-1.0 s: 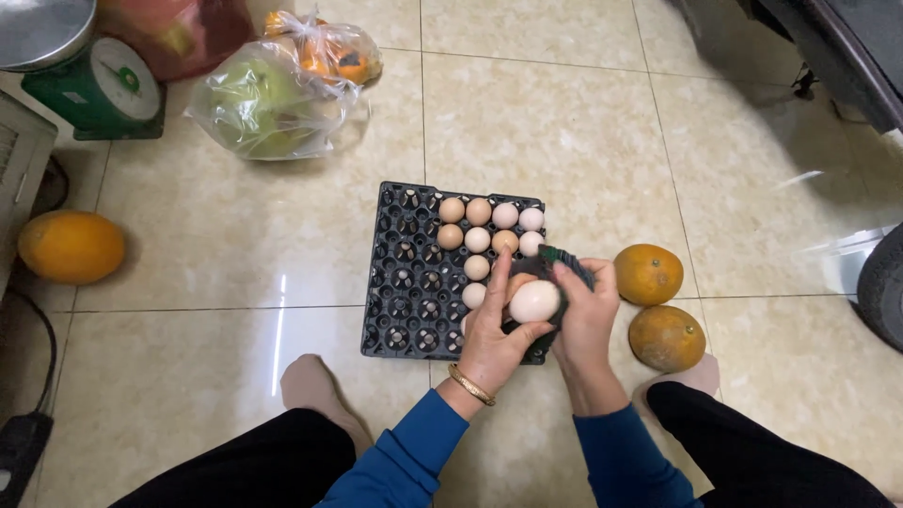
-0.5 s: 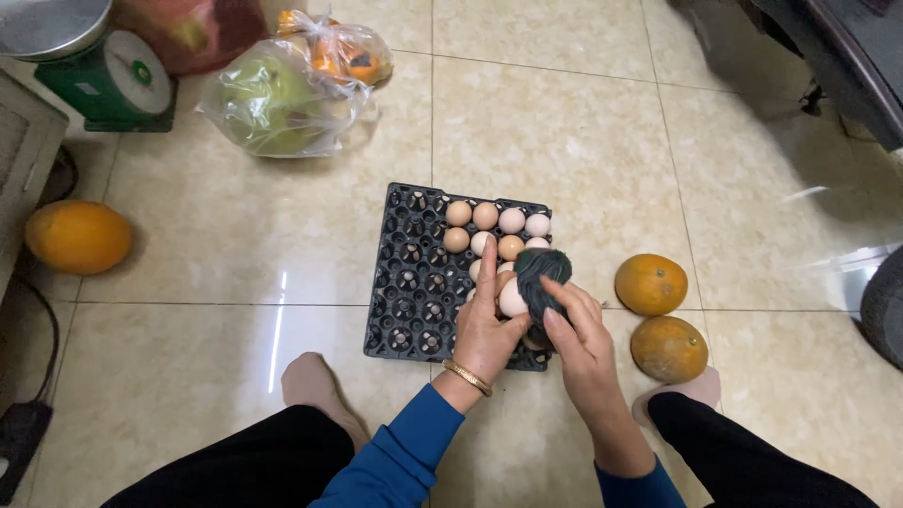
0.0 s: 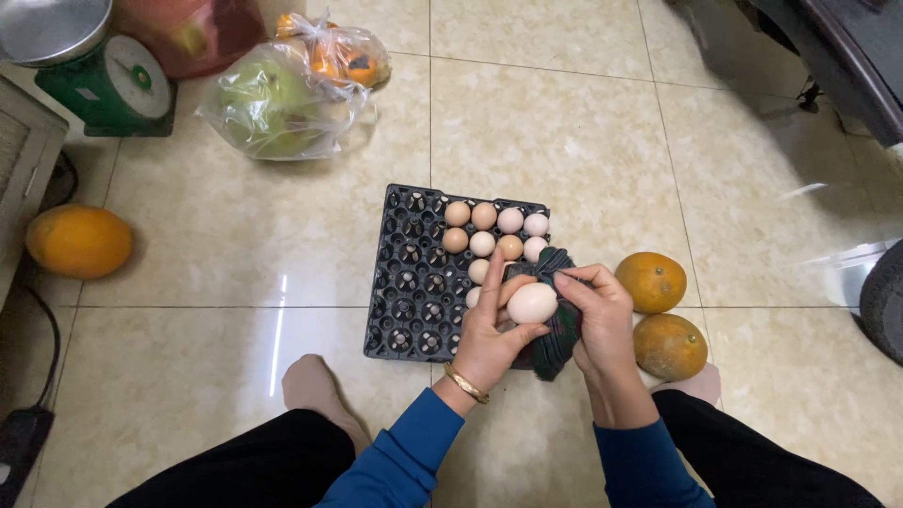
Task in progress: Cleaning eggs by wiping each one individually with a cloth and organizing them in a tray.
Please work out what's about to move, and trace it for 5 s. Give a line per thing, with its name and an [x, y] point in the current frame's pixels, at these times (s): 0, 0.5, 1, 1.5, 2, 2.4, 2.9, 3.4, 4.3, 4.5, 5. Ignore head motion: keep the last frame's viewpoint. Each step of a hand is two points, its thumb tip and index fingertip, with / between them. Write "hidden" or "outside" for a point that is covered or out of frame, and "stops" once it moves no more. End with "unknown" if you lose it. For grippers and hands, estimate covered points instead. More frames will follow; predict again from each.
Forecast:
dark green cloth: [557, 317] [551, 316] [555, 311] [550, 325] [558, 278] [554, 276] [556, 302] [551, 274] [553, 284] [559, 291] [547, 288]
left hand: [548, 329]/[496, 249] [548, 328]/[491, 248] [548, 322]/[495, 247] [545, 328]/[493, 246] [528, 314]/[535, 282] [521, 301]/[532, 276] [517, 291]/[535, 273] [515, 290]/[523, 287] [515, 285]/[527, 291] stops
right hand: [559, 275]/[566, 274] [563, 274]/[567, 272] [569, 269]/[577, 265] [560, 277]/[565, 273] [562, 273]/[570, 266] [556, 283]/[566, 276] [572, 269]/[584, 264] [552, 270]/[563, 254] [558, 280]/[572, 267] [560, 298]/[573, 280] [553, 298]/[568, 287]

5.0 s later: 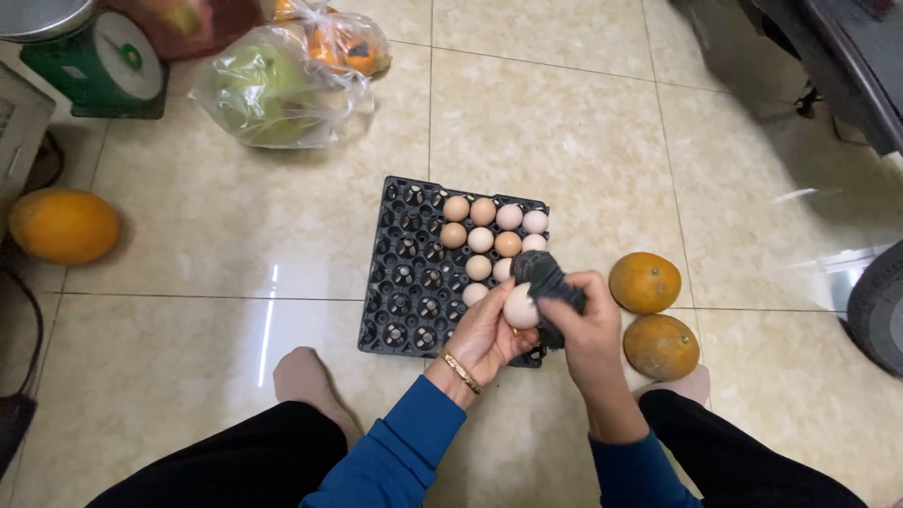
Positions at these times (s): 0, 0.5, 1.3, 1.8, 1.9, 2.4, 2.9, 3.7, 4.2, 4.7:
pale egg: [522, 306] [523, 311] [548, 305] [554, 316] [538, 310] [459, 263] [455, 259] [450, 251] [243, 234] [228, 241]
dark green cloth: [547, 289] [539, 279] [568, 296] [572, 321] [565, 342] [642, 379] [636, 368] [557, 392] [369, 388] [327, 346]
partly filled black egg tray: [456, 271] [456, 271] [456, 271] [456, 271] [456, 271] [456, 271] [456, 271] [467, 267] [261, 252] [242, 253]
left hand: [515, 280]/[527, 289] [517, 287]/[518, 289] [545, 316]/[514, 250] [560, 339]/[536, 263] [548, 332]/[516, 258] [466, 272]/[455, 255] [425, 237]/[405, 214] [378, 236]/[373, 252] [161, 227]/[162, 234] [155, 241]/[150, 253]
right hand: [553, 299]/[569, 289] [528, 292]/[547, 280] [563, 272]/[579, 264] [568, 286]/[581, 280] [578, 304]/[593, 297] [688, 348]/[699, 352] [649, 357]/[656, 318] [545, 344]/[540, 342] [356, 333]/[346, 331] [314, 305]/[311, 321]

